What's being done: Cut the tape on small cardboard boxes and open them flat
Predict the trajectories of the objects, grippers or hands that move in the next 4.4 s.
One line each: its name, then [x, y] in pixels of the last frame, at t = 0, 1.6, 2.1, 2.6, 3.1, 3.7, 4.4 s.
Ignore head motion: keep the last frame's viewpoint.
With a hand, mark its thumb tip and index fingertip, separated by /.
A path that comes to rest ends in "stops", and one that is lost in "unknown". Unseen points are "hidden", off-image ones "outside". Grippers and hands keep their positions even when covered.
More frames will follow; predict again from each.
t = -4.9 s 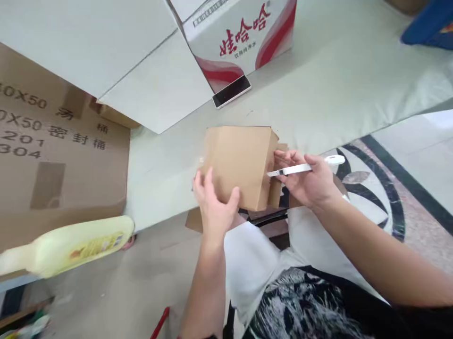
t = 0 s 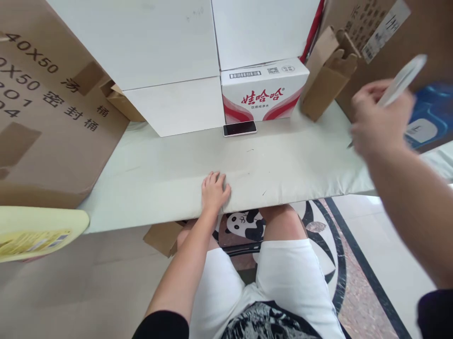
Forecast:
white utility knife: [393, 91] [239, 174] [248, 168] [268, 146] [267, 143] [263, 153] [264, 154]
small brown cardboard box: [126, 104] [116, 111] [146, 174] [226, 151] [219, 156] [220, 151] [235, 141]
left hand: [225, 185]/[225, 175] [114, 91]/[105, 89] [117, 193]/[93, 203] [198, 164]/[201, 169] [197, 156]/[180, 144] [205, 170]/[197, 151] [202, 155]/[197, 151]
right hand: [351, 99]/[344, 109] [233, 169]/[231, 170] [238, 158]/[238, 161] [251, 141]/[258, 143] [250, 145]/[264, 142] [252, 149]/[260, 152] [245, 153]/[251, 152]

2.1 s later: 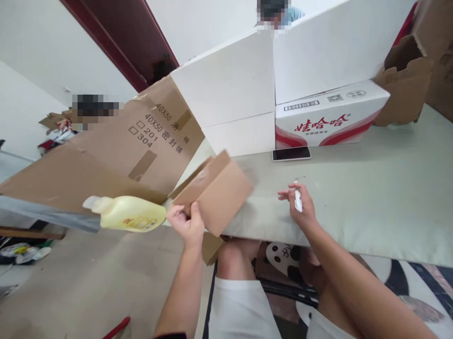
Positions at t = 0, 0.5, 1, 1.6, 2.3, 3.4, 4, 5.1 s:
white utility knife: [298, 198] [326, 181] [324, 179] [319, 183] [319, 190] [316, 193] [315, 191] [304, 189]
small brown cardboard box: [212, 193] [277, 183] [271, 186] [269, 179] [287, 175] [284, 184] [283, 185] [269, 173]
left hand: [194, 203]/[180, 207] [250, 190]/[251, 193] [249, 181]/[236, 168] [254, 193]/[248, 174] [252, 178]/[247, 172] [279, 196]/[282, 184] [279, 196]/[282, 184] [254, 178]/[250, 181]
right hand: [288, 187]/[287, 189] [305, 173]/[313, 175] [303, 179]/[320, 176] [305, 177]/[314, 180] [297, 186]/[304, 184] [296, 186]/[292, 182] [295, 183]/[293, 183] [291, 185]/[298, 184]

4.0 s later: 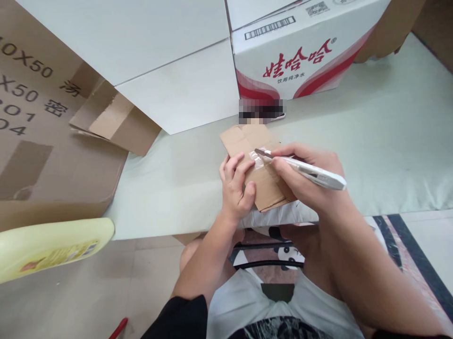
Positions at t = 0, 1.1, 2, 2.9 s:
white utility knife: [303, 169] [283, 162] [288, 158] [285, 159]
small brown cardboard box: [257, 167] [236, 149] [252, 149] [250, 149]
left hand: [253, 183]/[255, 163] [217, 161]/[214, 163] [222, 164]/[214, 155] [223, 168]/[218, 159]
right hand: [274, 161]/[269, 161] [267, 161]/[274, 157] [270, 161]/[285, 153] [267, 160]/[280, 156]

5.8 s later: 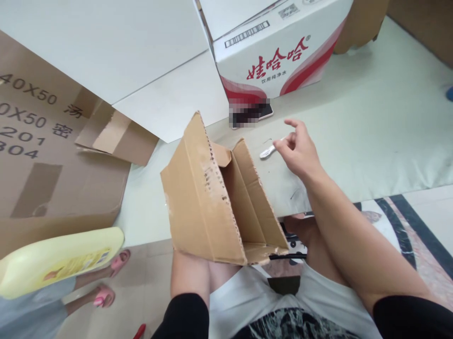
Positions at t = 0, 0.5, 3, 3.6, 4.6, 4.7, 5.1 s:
white utility knife: [271, 150] [285, 143] stops
small brown cardboard box: [235, 183] [248, 197] [317, 41] stops
small brown cardboard box: [119, 135] [119, 135] [119, 135] [119, 135] [211, 195] [213, 196] [208, 186]
right hand: [271, 145]/[279, 121] [259, 155]/[264, 160] unknown

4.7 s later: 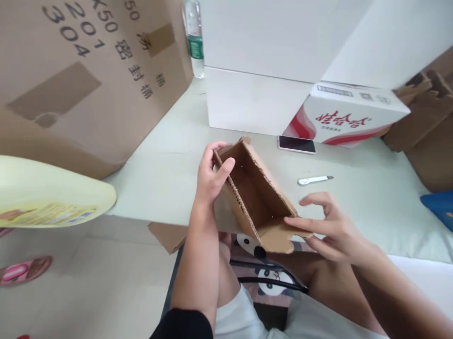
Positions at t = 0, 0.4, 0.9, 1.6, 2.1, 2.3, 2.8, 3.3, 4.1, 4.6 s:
white utility knife: [314, 180] [314, 180] [314, 180] [314, 180] [314, 180] [314, 180] [314, 180] [314, 180] [393, 183] [395, 200]
small brown cardboard box: [256, 196] [261, 181] [275, 183] [275, 187] [255, 178] [266, 153] [297, 193] [279, 195] [297, 195] [300, 192]
left hand: [230, 157]/[222, 147] [225, 151]/[219, 151] [231, 153]/[230, 161] [254, 162]/[257, 158] [224, 152]/[228, 147] [233, 149]/[238, 160] [255, 162]/[248, 157] [275, 175]/[274, 166] [289, 174]/[283, 165] [293, 176]/[288, 166]
right hand: [306, 225]/[287, 219] [306, 196]/[314, 174] [328, 192]/[319, 178] [318, 208]/[295, 192] [313, 192]/[286, 186] [336, 208]/[305, 185] [323, 196]/[314, 198] [308, 194]/[300, 180] [394, 173]/[372, 177] [402, 182]/[350, 186]

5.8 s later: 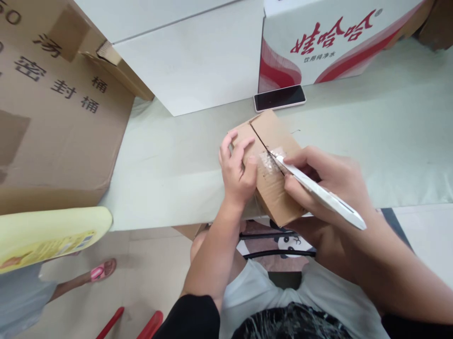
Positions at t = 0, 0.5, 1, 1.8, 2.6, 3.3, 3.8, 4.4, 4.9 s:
white utility knife: [319, 191] [331, 191] [324, 188] [363, 200] [352, 198] [342, 202] stops
right hand: [288, 179]/[286, 174] [293, 177]/[293, 174] [290, 177]/[288, 172] [309, 185]/[317, 191] [301, 178]/[308, 179] [295, 181]/[301, 182] stops

